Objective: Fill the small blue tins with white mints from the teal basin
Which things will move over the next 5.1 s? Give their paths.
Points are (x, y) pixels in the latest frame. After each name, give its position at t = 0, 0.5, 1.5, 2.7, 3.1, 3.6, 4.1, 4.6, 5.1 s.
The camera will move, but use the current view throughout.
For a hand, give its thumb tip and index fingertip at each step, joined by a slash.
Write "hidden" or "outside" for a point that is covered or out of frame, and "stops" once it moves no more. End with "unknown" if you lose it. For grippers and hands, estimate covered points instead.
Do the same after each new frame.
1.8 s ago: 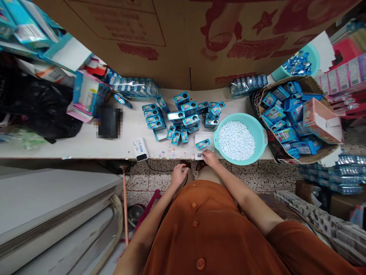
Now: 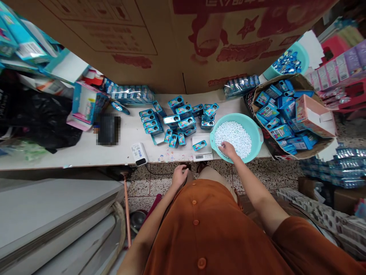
right hand: (220, 147)/(221, 145) (220, 148)/(219, 148) (224, 145)/(222, 144) (204, 145)/(201, 144) (204, 145)/(201, 143) (204, 144)/(202, 144) (204, 144)/(202, 144) (203, 144)/(202, 144) (222, 145)/(225, 139)

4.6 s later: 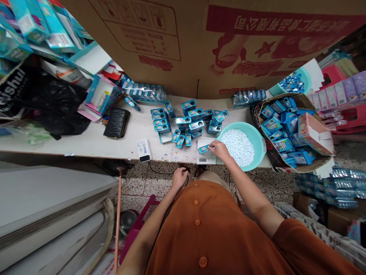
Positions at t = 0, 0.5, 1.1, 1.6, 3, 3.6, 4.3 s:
left hand: (186, 171)/(186, 170) (186, 172)/(186, 171) (187, 172)/(187, 170) (187, 172)/(186, 171) (186, 173)/(185, 172) (187, 173)/(187, 172) (189, 163)/(189, 161)
right hand: (210, 147)/(208, 147) (226, 151)/(229, 146) (225, 152)/(225, 150) (227, 148)/(226, 147) (211, 148)/(208, 146) (228, 150)/(227, 148) (227, 153)/(227, 150)

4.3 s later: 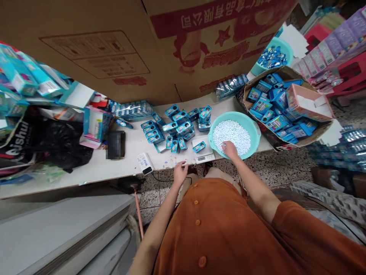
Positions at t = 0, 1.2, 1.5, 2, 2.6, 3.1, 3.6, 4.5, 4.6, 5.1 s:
small blue tin: (199, 147) (155, 152) (158, 145) (158, 142) (160, 145) stops
small blue tin: (170, 127) (170, 127) (170, 127) (170, 127) (170, 127) (170, 127) (165, 131) (195, 148) (195, 148) (189, 156)
left hand: (187, 165)/(187, 162) (154, 156)/(152, 151) (156, 149)/(155, 143) (155, 147)/(155, 141) (156, 145)/(156, 135) (162, 141)/(154, 129) (163, 136)/(161, 130) (197, 152)/(192, 146) (197, 152)/(192, 147) (192, 160)/(186, 154)
right hand: (223, 145)/(222, 143) (222, 159)/(223, 155) (218, 166)/(220, 162) (214, 169)/(216, 165) (211, 169)/(212, 165) (211, 167)/(212, 164) (218, 168)/(218, 165) (225, 164)/(222, 161) (218, 167)/(216, 161) (207, 167)/(208, 157)

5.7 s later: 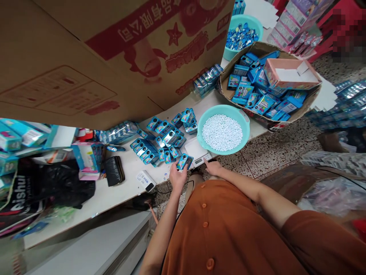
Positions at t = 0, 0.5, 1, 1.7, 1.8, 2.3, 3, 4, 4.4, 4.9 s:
small blue tin: (182, 162) (184, 161) (185, 159) (185, 160) (186, 160) (189, 152) (192, 149) stops
left hand: (186, 165)/(179, 161) (187, 165)/(181, 161) (188, 163)/(182, 159) (188, 163)/(183, 159) (188, 163)/(183, 159) (191, 156)/(186, 152) (194, 168)/(185, 161) (194, 162)/(185, 155) (196, 156)/(186, 147) (194, 153)/(189, 149)
right hand: (206, 170)/(204, 158) (207, 168)/(204, 157) (211, 169)/(207, 161) (213, 157)/(210, 155) (218, 151)/(214, 150) (224, 145)/(222, 145) stops

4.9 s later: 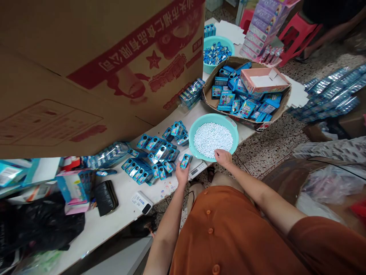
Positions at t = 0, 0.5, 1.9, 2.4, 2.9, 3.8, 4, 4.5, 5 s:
small blue tin: (185, 161) (192, 149) (182, 165) (185, 160) stops
left hand: (189, 164)/(183, 161) (193, 155)/(188, 150) (186, 168)/(179, 167) (191, 166)/(182, 161) (189, 183)/(182, 177) (189, 182)/(185, 179) (188, 184)/(185, 181) (189, 185)/(186, 183) (189, 186)/(187, 184)
right hand: (216, 153)/(215, 153) (216, 153)/(215, 153) (216, 153)/(215, 154) (216, 153)/(216, 154) (216, 153)/(216, 154) (213, 154)/(213, 151) (209, 155)/(207, 150) (210, 153)/(208, 152) (211, 152)/(209, 152)

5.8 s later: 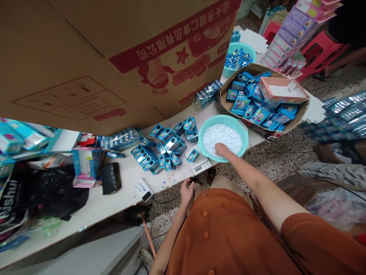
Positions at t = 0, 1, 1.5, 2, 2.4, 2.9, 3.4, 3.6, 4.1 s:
left hand: (192, 182)/(191, 180) (192, 181)/(191, 180) (192, 180)/(191, 179) (191, 182)/(190, 180) (182, 182)/(182, 181) (177, 182)/(177, 181) (173, 187)/(173, 186) stops
right hand: (216, 152)/(216, 150) (221, 144)/(220, 144) (216, 156)/(215, 157) (215, 157)/(218, 158) (215, 158)/(218, 159) (201, 151)/(200, 151) (196, 152)/(193, 153) (195, 153)/(192, 153) (208, 150)/(208, 150)

